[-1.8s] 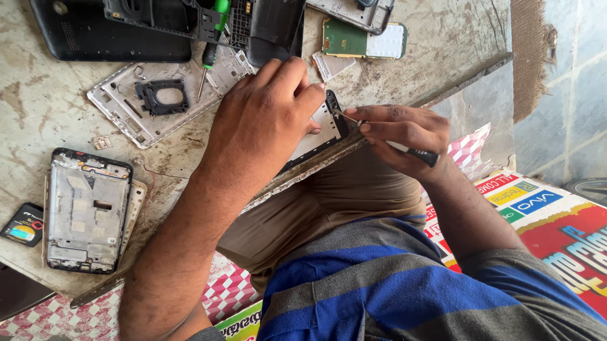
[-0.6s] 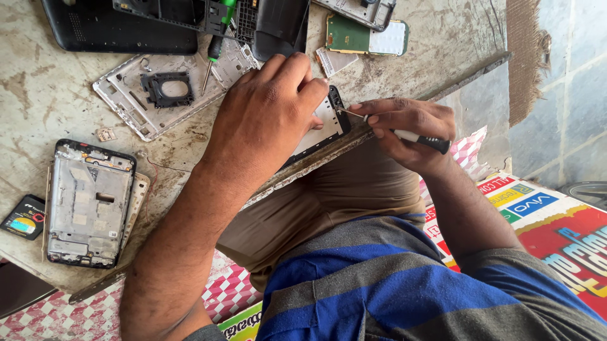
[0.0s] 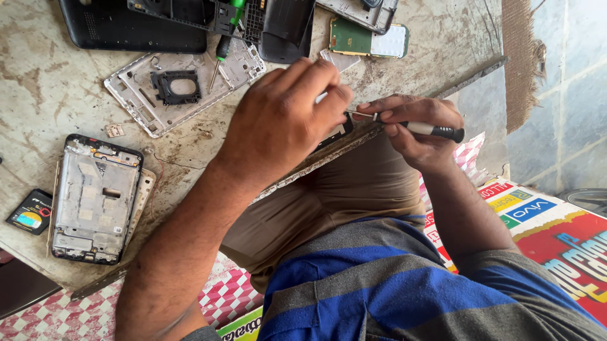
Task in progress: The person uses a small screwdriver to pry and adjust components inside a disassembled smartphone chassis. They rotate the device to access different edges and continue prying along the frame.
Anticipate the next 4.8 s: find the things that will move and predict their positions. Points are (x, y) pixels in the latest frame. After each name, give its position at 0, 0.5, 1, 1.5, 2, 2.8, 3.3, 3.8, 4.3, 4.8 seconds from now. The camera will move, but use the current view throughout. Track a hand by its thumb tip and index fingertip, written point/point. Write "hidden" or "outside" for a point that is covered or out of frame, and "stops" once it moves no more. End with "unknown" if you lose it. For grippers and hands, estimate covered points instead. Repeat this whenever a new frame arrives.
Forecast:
black and white precision screwdriver: (415, 127) (433, 109) (417, 119) (411, 120) (401, 135) (406, 133) (411, 129) (401, 125) stops
black smartphone chassis with white inner plate: (321, 142) (321, 142) (321, 142) (322, 120) (328, 116) (331, 115) (336, 118) (327, 122) (329, 121) (333, 120)
left hand: (343, 122)/(338, 98) (313, 72)/(305, 72) (295, 81)/(296, 80) (332, 126)/(321, 84) (334, 122)/(328, 86) (322, 106)/(332, 91) (319, 113)/(331, 84) (328, 114)/(323, 90) (319, 106)/(323, 92) (319, 107)/(325, 92)
right hand: (386, 125)/(390, 119) (418, 112)/(411, 100) (376, 113)/(392, 104) (369, 109)/(382, 105) (368, 117)/(367, 106) (371, 116)/(373, 109) (372, 117)/(375, 111) (363, 114)/(371, 105) (363, 114)/(369, 109) (364, 111)/(371, 104)

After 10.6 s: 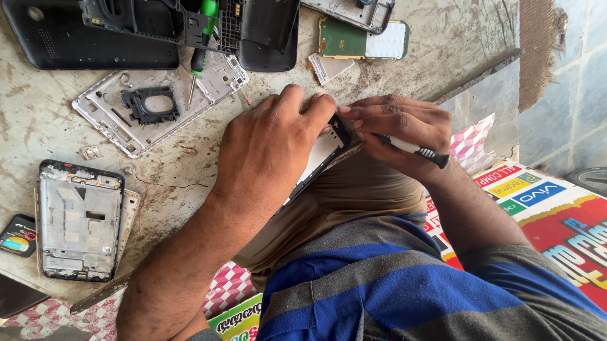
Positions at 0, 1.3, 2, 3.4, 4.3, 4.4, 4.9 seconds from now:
left hand: (309, 120)/(317, 104) (313, 122)/(318, 104) (309, 121)/(318, 105) (323, 125)/(320, 109) (319, 124)/(319, 105) stops

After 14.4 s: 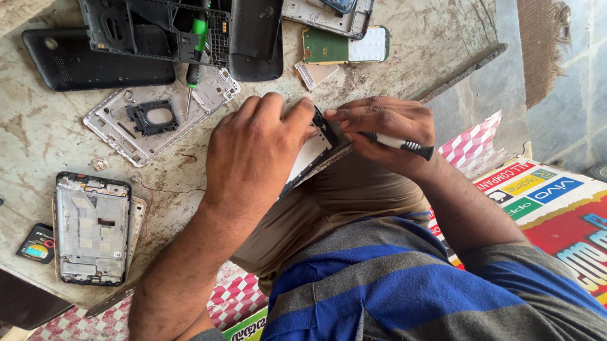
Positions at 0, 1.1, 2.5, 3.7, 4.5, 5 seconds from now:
black and white precision screwdriver: (386, 139) (410, 134) (401, 130) (339, 122) (309, 125) (382, 107)
black smartphone chassis with white inner plate: (301, 157) (308, 160) (308, 160) (278, 163) (288, 161) (287, 160)
left hand: (315, 132)/(306, 103) (310, 123)/(310, 119) (282, 100)/(266, 82) (289, 127)/(267, 114) (267, 117)/(263, 107) (273, 119)/(266, 114)
right hand: (348, 133)/(350, 127) (368, 139)/(365, 126) (362, 134)/(362, 109) (312, 136)/(307, 133) (309, 135)/(301, 134) (346, 95)/(350, 101)

